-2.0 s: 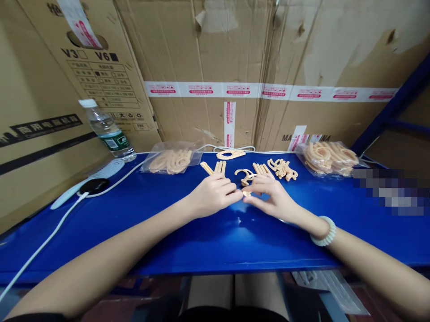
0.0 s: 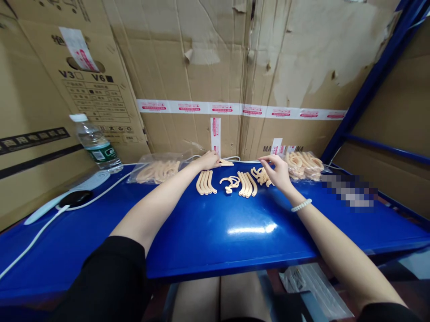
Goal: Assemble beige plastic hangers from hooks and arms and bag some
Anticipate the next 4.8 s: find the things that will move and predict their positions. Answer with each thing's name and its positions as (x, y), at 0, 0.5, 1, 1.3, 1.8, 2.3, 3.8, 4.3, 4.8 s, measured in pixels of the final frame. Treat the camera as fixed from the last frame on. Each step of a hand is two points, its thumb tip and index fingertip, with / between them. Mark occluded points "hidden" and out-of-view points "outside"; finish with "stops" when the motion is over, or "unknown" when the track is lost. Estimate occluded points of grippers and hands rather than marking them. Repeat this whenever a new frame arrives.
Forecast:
beige folding hanger: (222, 163) (233, 179) (231, 201) (226, 191) (226, 193) (224, 208) (213, 210) (212, 202) (215, 196)
left hand: (222, 165)/(218, 164) (232, 186)/(229, 182) (231, 193)/(230, 193) (218, 178)/(218, 183) (222, 185)/(218, 189) (234, 201)/(230, 209) (224, 194)/(227, 192) (218, 189)/(224, 182) (215, 179)/(221, 185)
right hand: (262, 160)/(259, 161) (240, 175)/(240, 180) (234, 185)/(238, 191) (243, 186)/(245, 190) (240, 184)/(241, 180) (234, 200)/(233, 198) (272, 170)/(270, 169) (244, 181)/(239, 169) (222, 212)/(223, 214)

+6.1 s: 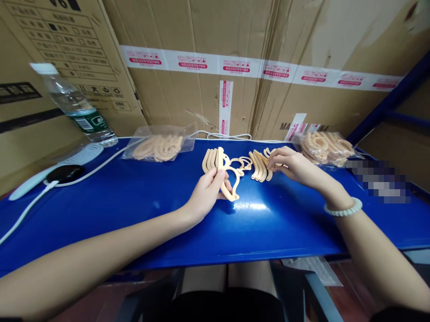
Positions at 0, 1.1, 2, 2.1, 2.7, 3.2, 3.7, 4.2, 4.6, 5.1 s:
beige folding hanger: (226, 179) (225, 172) (234, 171) (232, 174) (236, 187) (227, 197) (221, 191) (224, 177) (227, 179) (237, 189)
left hand: (225, 169)/(228, 177) (225, 167)/(229, 167) (228, 171)/(233, 169) (227, 171)/(233, 167) (230, 186)/(228, 189) (233, 183)/(229, 192) (225, 171)/(229, 174) (219, 163)/(222, 160) (220, 164)/(218, 153) (239, 190)/(234, 190)
right hand: (273, 165)/(270, 170) (266, 168)/(259, 162) (254, 169)/(251, 166) (254, 168)/(256, 163) (241, 186)/(241, 196) (246, 187)/(252, 196) (285, 152)/(278, 156) (267, 164)/(257, 152) (239, 195)/(239, 188) (238, 197)/(241, 189)

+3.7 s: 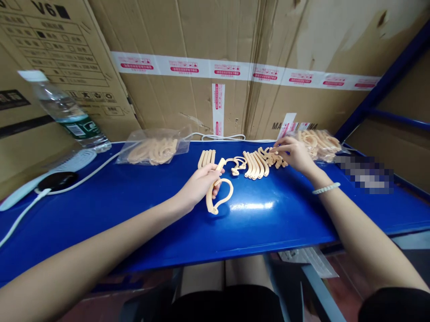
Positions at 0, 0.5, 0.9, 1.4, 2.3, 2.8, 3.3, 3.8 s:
beige folding hanger: (217, 190) (219, 176) (223, 178) (232, 187) hidden hidden hidden hidden
smartphone: (366, 175) (366, 175) (366, 175) (366, 175) (366, 175) (366, 175) (363, 185) (359, 196)
left hand: (220, 171)/(224, 173) (214, 163)/(216, 160) (215, 164)/(212, 153) (234, 188)/(230, 188) (198, 181)/(203, 183) (202, 176)/(209, 171) (205, 179)/(214, 174) (204, 179)/(212, 174)
right hand: (277, 150)/(271, 154) (260, 162)/(250, 151) (234, 192)/(234, 186) (233, 195)/(236, 187) (245, 164)/(245, 163) (251, 161)/(245, 150) unknown

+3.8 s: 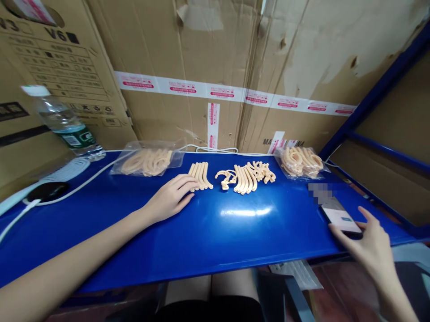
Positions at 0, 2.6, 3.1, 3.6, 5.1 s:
smartphone: (335, 211) (295, 219) (295, 219) (295, 219) (297, 222)
right hand: (331, 219)/(358, 199) (313, 205)/(303, 204) (307, 210)/(301, 210) (333, 207)/(324, 198) (289, 237)/(329, 219)

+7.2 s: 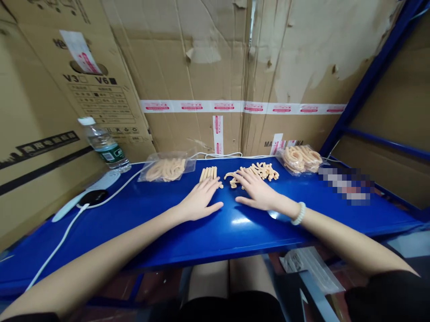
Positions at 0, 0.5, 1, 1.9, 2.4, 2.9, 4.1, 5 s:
beige hanger arm: (202, 176) (199, 175) (201, 173) (204, 169) (205, 166) (204, 167) (220, 171) (223, 180)
row of beige hanger arms: (210, 176) (208, 173) (209, 170) (211, 166) stops
pile of beige hanger hooks: (232, 179) (229, 170) (230, 167) stops
row of beige hanger arms: (250, 174) (251, 175) (250, 173) (244, 164) stops
pile of small beige clips: (266, 171) (266, 171) (266, 171) (264, 166) (263, 162) stops
left hand: (222, 202)/(222, 184) (224, 196)/(222, 178) (225, 190)/(221, 175) (228, 184)/(223, 169) (216, 177)/(216, 165) (203, 178)/(208, 170) (223, 183)/(229, 184) (226, 184)/(224, 178)
right hand: (237, 197)/(234, 173) (226, 177)/(222, 168) (237, 187)/(242, 170) (263, 170)/(259, 163) (266, 161)/(263, 157) (253, 174)/(252, 175) (244, 161)/(244, 165) (236, 179)/(237, 175)

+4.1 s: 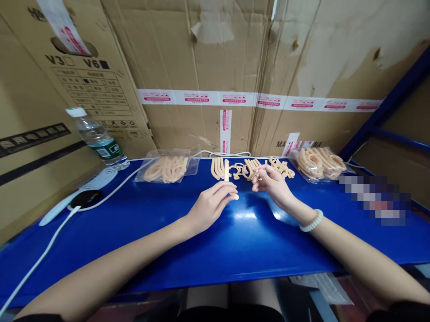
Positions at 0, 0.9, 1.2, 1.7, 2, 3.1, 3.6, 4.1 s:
beige hanger arm: (227, 179) (230, 188) (223, 194) (223, 195) (223, 197) (217, 186) stops
beige hanger hook: (259, 175) (258, 179) (252, 180) (249, 181) (250, 182) (232, 183) (231, 185) (227, 186)
beige hanger arm: hidden hidden hidden hidden hidden (257, 168) (259, 168) (264, 176)
left hand: (231, 195)/(238, 195) (235, 195)/(232, 186) (232, 196)/(228, 197) (232, 197)/(228, 198) (234, 201)/(229, 202) (238, 200)/(227, 191) stops
right hand: (257, 168)/(255, 171) (246, 189)/(247, 183) (244, 191)/(242, 193) (244, 193)/(245, 194) (243, 195)/(246, 196) (249, 183)/(242, 179) (252, 178)/(248, 181) (269, 171)/(267, 170)

